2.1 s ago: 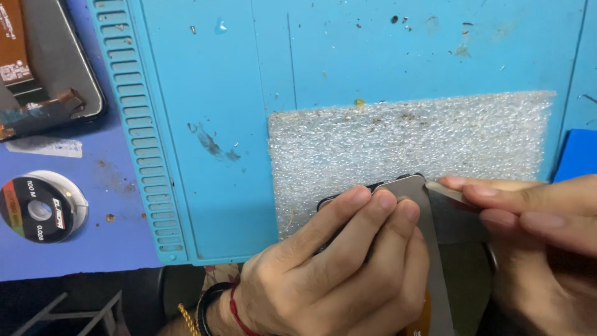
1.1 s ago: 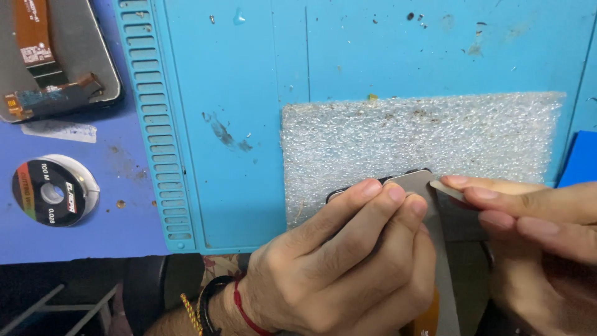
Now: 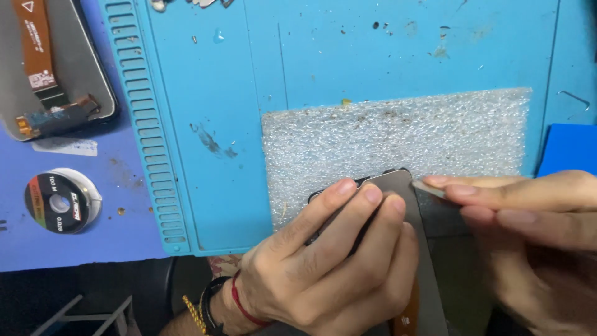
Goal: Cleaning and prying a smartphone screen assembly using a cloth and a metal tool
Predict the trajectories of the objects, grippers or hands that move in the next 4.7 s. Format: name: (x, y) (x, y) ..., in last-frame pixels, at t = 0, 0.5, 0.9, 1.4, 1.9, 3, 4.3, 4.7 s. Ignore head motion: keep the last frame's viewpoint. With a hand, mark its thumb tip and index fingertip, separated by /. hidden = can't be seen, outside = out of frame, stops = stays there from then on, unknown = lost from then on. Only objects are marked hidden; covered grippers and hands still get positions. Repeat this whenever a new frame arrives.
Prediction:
thin metal pry tool: (457, 199) (474, 202) (459, 203) (450, 198) (455, 192) (453, 193) (447, 206) (443, 207)
left hand: (401, 242)/(411, 232) (414, 264)/(427, 242) (407, 264)/(424, 233) (404, 269)/(418, 234) (404, 252)/(416, 234) (405, 270)/(414, 238) (401, 262)/(414, 237) (402, 262)/(415, 238)
right hand: (515, 245)/(464, 205) (492, 181)/(475, 214) (461, 185)/(413, 200) (472, 198)/(450, 200) (457, 204)/(422, 182) (466, 186)/(444, 203) (466, 218)/(439, 220) (460, 232)/(434, 200)

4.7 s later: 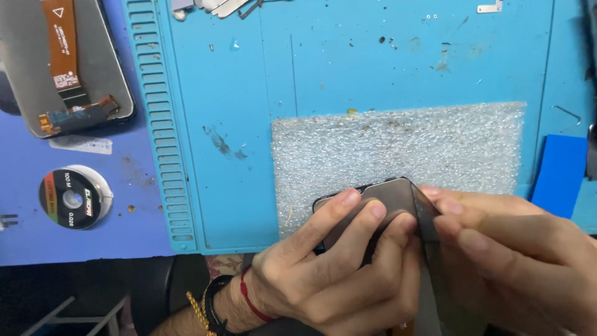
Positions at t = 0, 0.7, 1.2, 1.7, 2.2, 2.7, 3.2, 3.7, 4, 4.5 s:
thin metal pry tool: (441, 216) (446, 225) (452, 227) (452, 208) (462, 213) (455, 214) (494, 224) (460, 225) (462, 225) (456, 219)
left hand: (402, 264)/(414, 242) (413, 253)/(422, 239) (407, 255)/(419, 241) (395, 263)/(400, 253) (396, 279)/(400, 251) (402, 261)/(404, 251) (417, 259)/(420, 251) (402, 262)/(417, 252) (398, 258)/(414, 255) (400, 266)/(415, 257)
right hand: (457, 240)/(432, 208) (472, 243)/(426, 218) (479, 247)/(427, 244) (430, 185)/(388, 171) (492, 224)/(436, 203) (483, 229)/(433, 209) (536, 237)/(477, 205) (460, 226)/(442, 209) (459, 224)/(439, 209) (461, 233)/(437, 206)

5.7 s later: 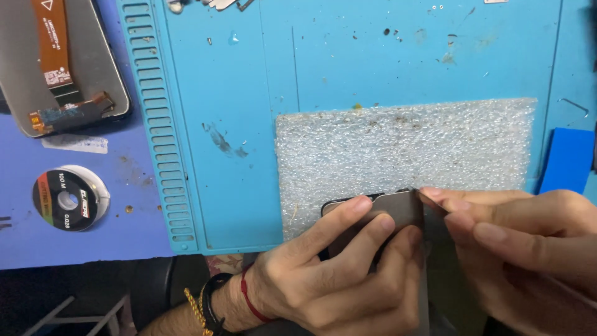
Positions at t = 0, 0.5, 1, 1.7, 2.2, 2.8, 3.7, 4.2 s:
thin metal pry tool: (451, 215) (464, 212) (461, 213) (461, 210) (458, 211) (471, 229) (461, 228) (450, 216)
right hand: (467, 229)/(430, 215) (484, 196)/(467, 231) (475, 203)/(454, 224) (475, 196)/(462, 224) (474, 199)/(457, 235) (473, 234)/(453, 207) (458, 232)/(452, 233) (462, 226)/(440, 245)

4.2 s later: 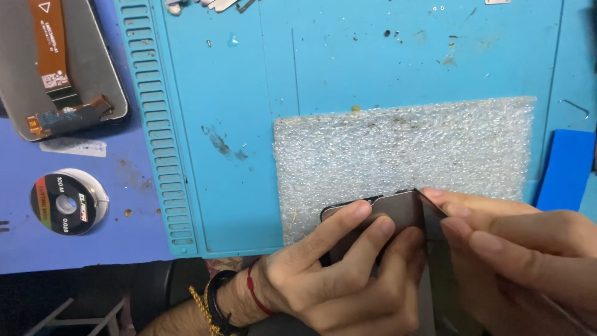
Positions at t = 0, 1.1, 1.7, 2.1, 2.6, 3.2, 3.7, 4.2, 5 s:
thin metal pry tool: (450, 219) (459, 222) (450, 225) (453, 234) (455, 224) (449, 223) (454, 223) (456, 228) (522, 229)
left hand: (409, 260)/(421, 255) (413, 262)/(420, 260) (414, 268)/(420, 263) (415, 265)/(417, 267) (412, 275)/(418, 265) (411, 275)/(418, 268) (411, 276)/(415, 270) (409, 271)/(414, 273) (417, 263)/(419, 261)
right hand: (461, 229)/(440, 248) (475, 230)/(439, 223) (469, 248)/(432, 217) (474, 255)/(426, 229) (480, 243)/(434, 222) (465, 273)/(447, 221) (461, 248)/(423, 228) (477, 250)/(434, 222) (485, 232)/(503, 228)

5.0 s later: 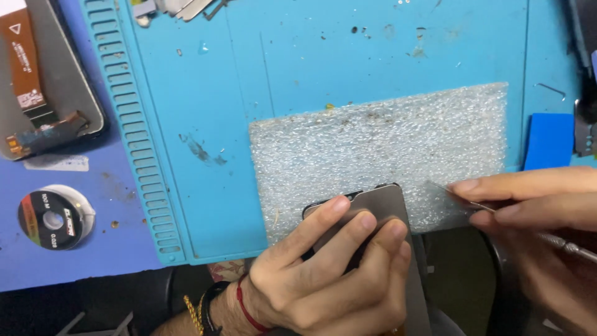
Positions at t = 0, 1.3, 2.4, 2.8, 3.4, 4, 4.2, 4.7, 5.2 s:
smartphone screen assembly with gray metal back: (366, 256) (362, 251) (358, 252) (357, 253) (364, 259) (370, 262) (367, 261) (364, 265) (355, 270)
thin metal pry tool: (508, 216) (473, 216) (460, 210) (467, 204) (462, 206) (468, 214) (467, 209) (477, 217) (496, 206)
left hand: (401, 256)/(405, 254) (396, 257)/(405, 255) (394, 255)/(399, 259) (394, 258)/(398, 257) (401, 264)/(408, 259) (406, 256)/(410, 263) (400, 261)/(408, 263) (400, 259)/(404, 265) (381, 294)/(394, 277)
right hand: (472, 221)/(490, 216) (492, 245)/(455, 211) (446, 195)/(412, 149) (494, 207)/(471, 178) (459, 221)/(439, 201) (445, 187)/(421, 166) (457, 168)/(434, 148) (463, 214)/(449, 198) (476, 201)/(492, 208)

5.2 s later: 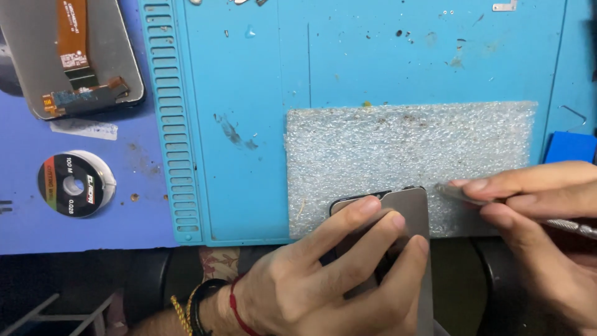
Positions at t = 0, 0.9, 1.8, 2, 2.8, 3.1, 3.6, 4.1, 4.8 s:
smartphone screen assembly with gray metal back: (381, 255) (381, 258) (377, 261) (379, 261) (379, 259) (380, 259) (380, 261) (383, 265) (388, 269)
thin metal pry tool: (513, 211) (495, 219) (484, 215) (491, 214) (482, 217) (487, 216) (491, 215) (509, 217) (520, 220)
left hand: (408, 278)/(418, 265) (394, 264)/(401, 275) (388, 272)/(387, 281) (390, 268)/(392, 278) (391, 260)/(390, 275) (392, 261)/(392, 276) (390, 273)/(390, 284) (397, 270)/(392, 287) (405, 268)/(406, 279)
right hand: (493, 205)/(509, 212) (503, 216)/(530, 206) (477, 200)/(473, 216) (498, 205)/(507, 209) (477, 205)/(474, 223) (487, 204)/(496, 216) (474, 193)/(476, 226) (522, 208)/(540, 208) (492, 202)/(500, 218)

